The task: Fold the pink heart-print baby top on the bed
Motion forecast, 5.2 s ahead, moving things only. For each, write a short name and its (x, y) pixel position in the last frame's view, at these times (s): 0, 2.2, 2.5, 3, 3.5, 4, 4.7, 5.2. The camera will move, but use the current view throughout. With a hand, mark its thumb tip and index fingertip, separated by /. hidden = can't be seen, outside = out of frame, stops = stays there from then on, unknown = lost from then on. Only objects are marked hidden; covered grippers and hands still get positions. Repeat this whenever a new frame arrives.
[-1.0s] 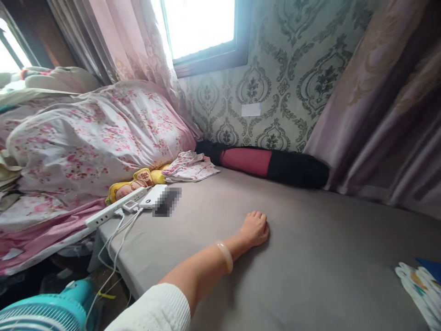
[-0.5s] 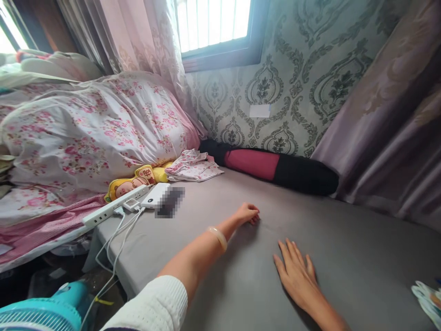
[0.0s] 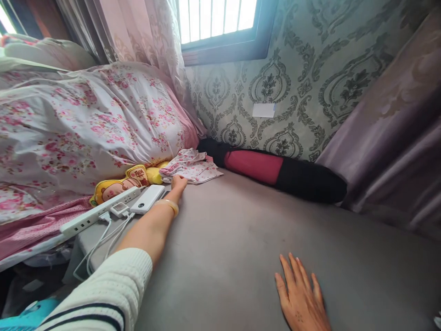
pink heart-print baby top: (193, 166) (254, 195) (284, 234) (267, 260) (263, 262) (311, 292) (316, 266) (307, 217)
left hand: (186, 182)/(186, 179) (248, 159)/(251, 159) (271, 175)/(264, 168) (260, 195)/(252, 186) (237, 218)/(242, 204) (246, 212)/(247, 203) (264, 168)/(265, 168) (260, 153)/(258, 153)
right hand: (278, 279)/(282, 258) (280, 278)/(282, 259) (307, 277)/(296, 263) (290, 253)/(275, 245) (322, 241)/(310, 239) outside/(416, 268) outside (423, 192)/(406, 195)

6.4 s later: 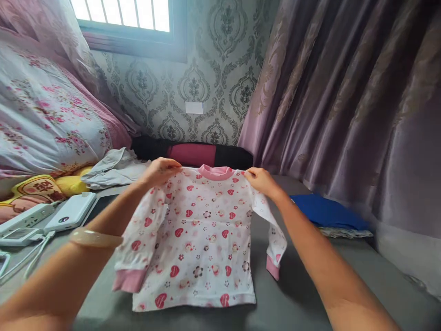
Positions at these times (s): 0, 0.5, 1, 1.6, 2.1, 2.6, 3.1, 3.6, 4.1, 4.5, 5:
pink heart-print baby top: (205, 234) (207, 238) (208, 223) (210, 225) (207, 223) (202, 213) stops
left hand: (182, 171)/(181, 172) (189, 189)/(189, 190) (192, 182)/(193, 183) (204, 183)/(202, 185) (206, 184)/(205, 183) (233, 197)/(236, 198) (238, 200)/(240, 197) (243, 204)/(243, 196) stops
right hand: (244, 174)/(243, 177) (235, 191)/(235, 193) (233, 185)/(233, 188) (225, 186)/(227, 186) (240, 186)/(240, 185) (249, 221)/(256, 226) (269, 209)/(269, 207) (285, 192)/(283, 186) (278, 195)/(276, 196) (248, 190)/(246, 191) (249, 189)/(246, 189)

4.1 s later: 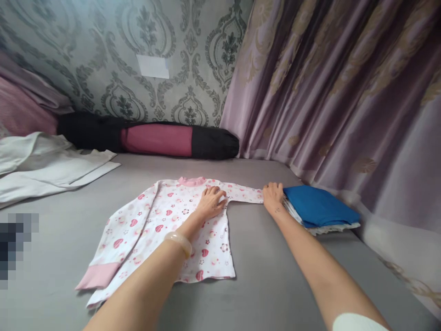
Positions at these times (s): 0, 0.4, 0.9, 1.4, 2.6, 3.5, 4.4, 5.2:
left hand: (226, 200)/(227, 196) (226, 202)/(230, 197) (228, 201)/(231, 193) (228, 202)/(229, 194) (240, 273)/(241, 272) (207, 240)/(203, 223) (214, 244)/(205, 221) (210, 251)/(207, 222)
right hand: (269, 189)/(266, 189) (235, 184)/(232, 183) (236, 183)/(232, 181) (246, 194)/(246, 188) (232, 198)/(227, 201) (204, 205)/(213, 198) (192, 187)/(201, 179) (165, 190)/(171, 181)

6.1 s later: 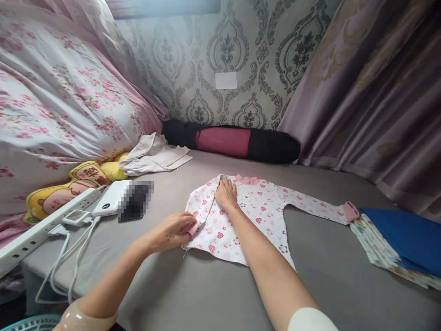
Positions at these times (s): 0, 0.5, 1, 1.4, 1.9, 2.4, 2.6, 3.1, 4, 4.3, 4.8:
right hand: (219, 187)/(220, 180) (217, 185)/(221, 179) (215, 185)/(220, 178) (215, 185)/(219, 179) (251, 196)/(246, 194) (287, 250)/(286, 244) (286, 255)/(283, 242) (291, 263)/(281, 249) unknown

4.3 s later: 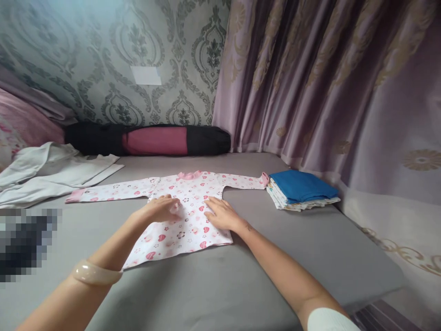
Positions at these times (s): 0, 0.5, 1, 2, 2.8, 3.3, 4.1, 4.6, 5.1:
left hand: (181, 219)/(181, 206) (192, 203)/(192, 196) (192, 203)/(191, 196) (192, 202)/(194, 196) (219, 184)/(219, 179) (223, 186)/(220, 175) (175, 182)/(176, 182) (169, 181)/(169, 179) (167, 185)/(163, 177)
right hand: (206, 211)/(205, 200) (253, 187)/(255, 184) unknown

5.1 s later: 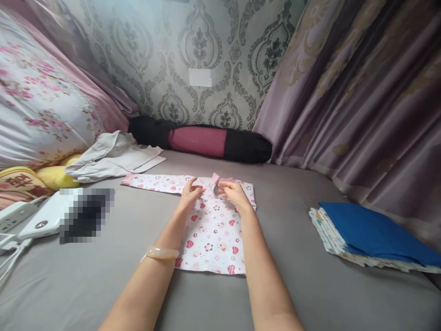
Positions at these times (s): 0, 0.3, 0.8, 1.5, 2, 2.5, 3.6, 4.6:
left hand: (201, 188)/(197, 178) (202, 188)/(198, 178) (200, 180)/(198, 177) (200, 187)/(203, 181) (200, 188)/(204, 185) (204, 186)/(205, 183) (216, 193)/(210, 184) (215, 193)/(209, 184)
right hand: (221, 190)/(218, 184) (219, 189)/(218, 181) (215, 186)/(208, 180) (230, 189)/(238, 184) (237, 190)/(248, 186) (235, 188)/(246, 184) (238, 186)/(247, 181) (225, 185)/(234, 179)

